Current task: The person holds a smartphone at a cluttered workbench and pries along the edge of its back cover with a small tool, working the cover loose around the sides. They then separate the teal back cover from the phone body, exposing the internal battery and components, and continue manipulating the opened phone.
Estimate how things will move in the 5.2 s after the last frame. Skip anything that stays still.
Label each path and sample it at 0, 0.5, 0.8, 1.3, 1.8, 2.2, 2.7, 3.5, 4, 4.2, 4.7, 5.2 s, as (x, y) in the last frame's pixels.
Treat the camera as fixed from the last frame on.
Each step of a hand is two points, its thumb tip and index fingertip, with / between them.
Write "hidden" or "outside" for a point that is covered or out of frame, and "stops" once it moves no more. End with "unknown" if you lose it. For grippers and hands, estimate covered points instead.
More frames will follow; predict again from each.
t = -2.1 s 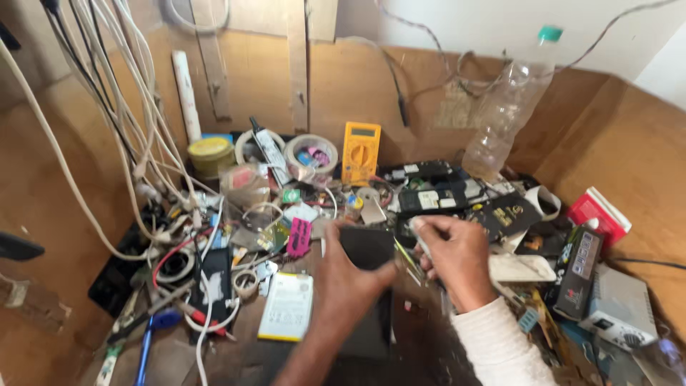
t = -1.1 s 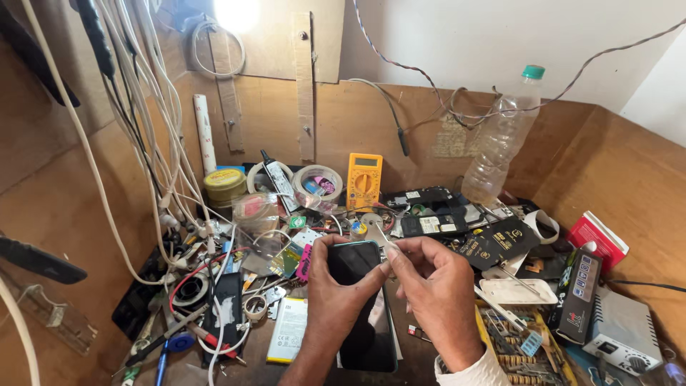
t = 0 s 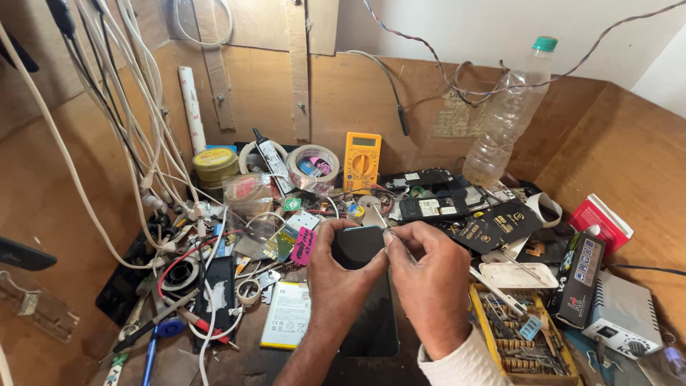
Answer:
teal smartphone with black screen: (367, 291) (369, 292) (370, 293) (370, 298) (369, 296) (371, 295) (374, 297) (368, 294) (370, 267) (369, 265) (347, 235) (341, 236)
small metal pry blade with white and yellow handle: (385, 224) (386, 226) (387, 226) (390, 232) (392, 234) (393, 234) (394, 232) (446, 300) hidden hidden hidden (390, 288)
left hand: (387, 249)/(355, 231) (391, 253)/(356, 234) (395, 253)/(357, 230) (393, 259)/(358, 237) (396, 258)/(359, 234) (397, 258)/(363, 236) (401, 256)/(367, 236) (397, 257)/(360, 228) (339, 234)/(353, 219) (345, 244)/(366, 259) (336, 215)/(366, 246) (339, 223)/(363, 237)
right hand: (390, 237)/(394, 235) (393, 237)/(395, 238) (395, 235)/(398, 236) (402, 243)/(399, 239) (399, 239)/(394, 235) (400, 238)/(396, 232) (405, 242)/(404, 234) (442, 270)/(434, 266) (377, 291)/(401, 284) (404, 269)/(400, 256) (395, 253)/(391, 241) (390, 286)/(385, 279)

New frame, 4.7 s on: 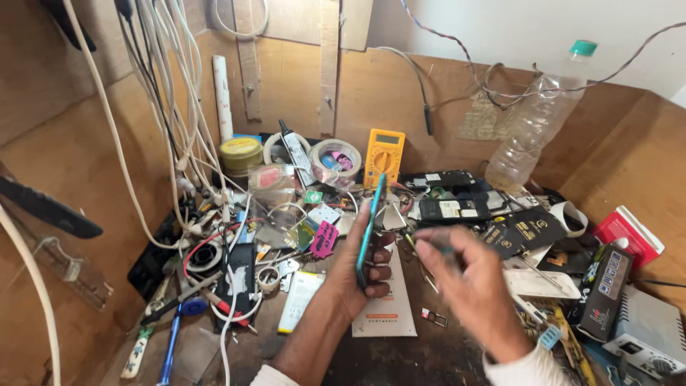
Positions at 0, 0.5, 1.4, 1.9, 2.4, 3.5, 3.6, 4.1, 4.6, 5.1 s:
teal smartphone with black screen: (371, 231) (365, 230) (361, 237) (363, 239) (360, 238) (363, 248) (363, 248) (358, 245) (365, 249) (357, 247)
small metal pry blade with white and yellow handle: hidden (412, 286) (390, 278) (390, 274) (385, 268) (381, 266) (379, 268) (406, 287) (435, 308) (413, 320)
left hand: (362, 209)/(389, 243) (364, 217)/(386, 233) (345, 210)/(381, 236) (347, 211)/(377, 227) (342, 212)/(374, 232) (343, 221)/(371, 234) (343, 217)/(370, 230) (343, 218)/(371, 235) (343, 224)/(376, 239) (365, 230)/(375, 223)
right hand: (421, 251)/(417, 239) (412, 284)/(407, 277) (367, 273)/(368, 266) (369, 271)/(369, 261) (362, 270)/(360, 263) (374, 276)/(374, 269) (373, 278)/(372, 273) (386, 287)/(378, 272) (434, 285)/(431, 279) (416, 288)/(412, 283)

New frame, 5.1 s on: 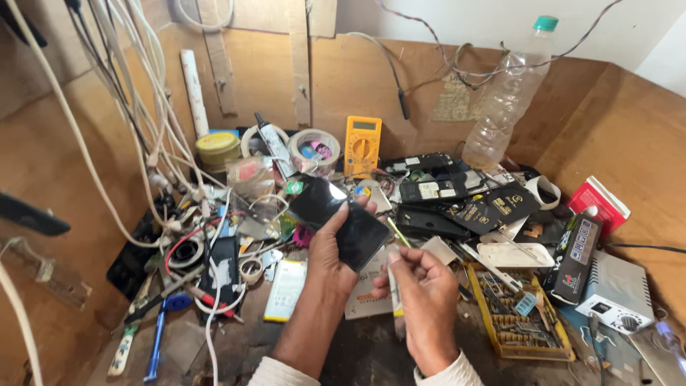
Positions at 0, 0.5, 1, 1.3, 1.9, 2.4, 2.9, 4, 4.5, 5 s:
teal smartphone with black screen: (339, 223) (332, 200) (326, 202) (324, 210) (323, 210) (325, 210) (324, 210) (320, 212) (322, 213) (327, 213)
small metal pry blade with white and yellow handle: (393, 283) (379, 245) (368, 242) (363, 253) (362, 254) (364, 254) (363, 253) (364, 250) (365, 253) (374, 247)
left hand: (345, 206)/(355, 200) (334, 183)/(343, 177) (329, 184)/(335, 178) (326, 190)/(326, 183) (325, 192)/(328, 185) (330, 191)/(334, 185) (329, 191)/(332, 185) (322, 193)/(331, 188) (328, 194)/(330, 188) (335, 197)/(335, 191)
right hand: (394, 254)/(391, 251) (380, 219)/(378, 222) (369, 221)/(371, 223) (363, 231)/(363, 232) (361, 232)/(363, 234) (364, 232)/(366, 237) (363, 230)/(364, 236) (365, 228)/(366, 234) (366, 229)/(368, 236) (378, 229)/(377, 234)

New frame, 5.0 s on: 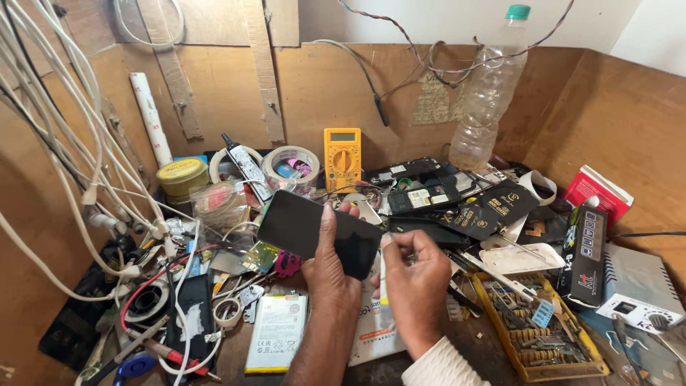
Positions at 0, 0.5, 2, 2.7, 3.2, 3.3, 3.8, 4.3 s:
teal smartphone with black screen: (319, 234) (328, 230) (331, 234) (339, 234) stops
small metal pry blade with white and yellow handle: (384, 270) (413, 264) (398, 282) (403, 288) (400, 289) (399, 288) (398, 283) (388, 259)
left hand: (328, 212)/(327, 206) (339, 210)/(338, 205) (329, 203)/(327, 200) (347, 211)/(336, 202) stops
right hand: (386, 246)/(385, 253) (418, 239)/(417, 242) (378, 274)/(371, 258) (379, 280)/(374, 269) (380, 283)/(380, 279) (380, 284)/(379, 279) (378, 275)/(380, 270) (371, 254)/(376, 257)

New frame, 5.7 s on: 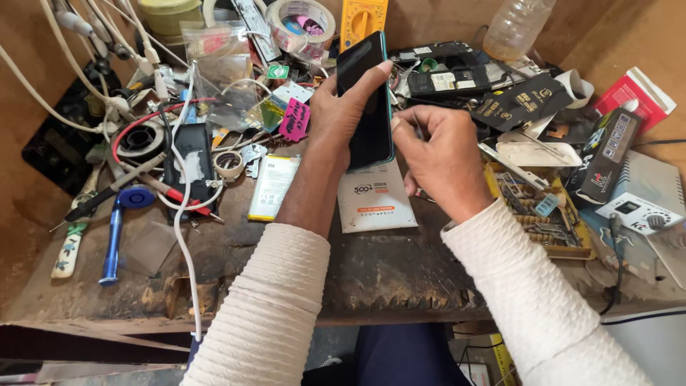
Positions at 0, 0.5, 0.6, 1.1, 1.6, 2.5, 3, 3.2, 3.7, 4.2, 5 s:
small metal pry blade with white and yellow handle: (416, 130) (413, 124) (411, 122) (412, 120) (415, 138) (416, 132) (416, 104) (414, 97) (416, 82) (419, 68) (419, 52)
left hand: (385, 70)/(374, 73) (386, 69)/(372, 74) (386, 71)/(373, 77) (386, 68)/(369, 77) (383, 69)/(370, 83) (383, 62)/(373, 74) (379, 59)/(370, 75) (375, 56)/(370, 73) (380, 52)/(369, 69) (387, 52)/(374, 69) (375, 51)/(364, 68)
right hand: (393, 120)/(389, 137) (394, 118)/(390, 134) (394, 118)/(390, 134) (393, 116)/(389, 136) (395, 129)/(388, 145) (395, 125)/(392, 142) (395, 96)/(391, 118) (395, 89)/(388, 109) (395, 69)/(387, 83) (399, 53)/(393, 80) (402, 38)/(394, 67)

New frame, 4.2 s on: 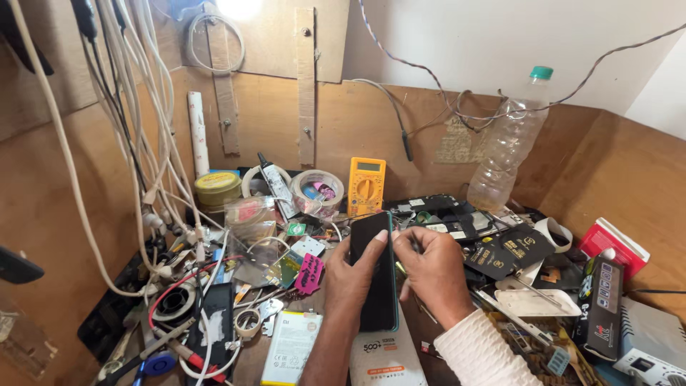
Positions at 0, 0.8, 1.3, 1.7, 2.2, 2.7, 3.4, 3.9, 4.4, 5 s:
teal smartphone with black screen: (374, 271) (366, 268) (342, 255) (343, 247) (346, 249) (346, 249) (344, 248) (350, 245) (349, 244) (343, 248)
small metal pry blade with white and yellow handle: (413, 246) (411, 236) (392, 268) (400, 268) (399, 274) (400, 274) (410, 272) (412, 293) (413, 271) (409, 296)
left hand: (384, 236)/(375, 241) (375, 235)/(367, 241) (348, 228)/(342, 233) (351, 222)/(331, 223) (354, 224)/(336, 223) (354, 225)/(333, 229) (356, 227)/(324, 226) (363, 225)/(349, 227) (336, 222)/(348, 216) (336, 227)/(349, 226)
right hand: (395, 235)/(391, 254) (396, 228)/(391, 244) (398, 269)/(389, 263) (405, 272)/(403, 261) (405, 273)/(404, 265) (404, 274)/(404, 265) (404, 273)/(406, 265) (409, 269)/(405, 262) (411, 275)/(408, 260) (393, 285)/(400, 280)

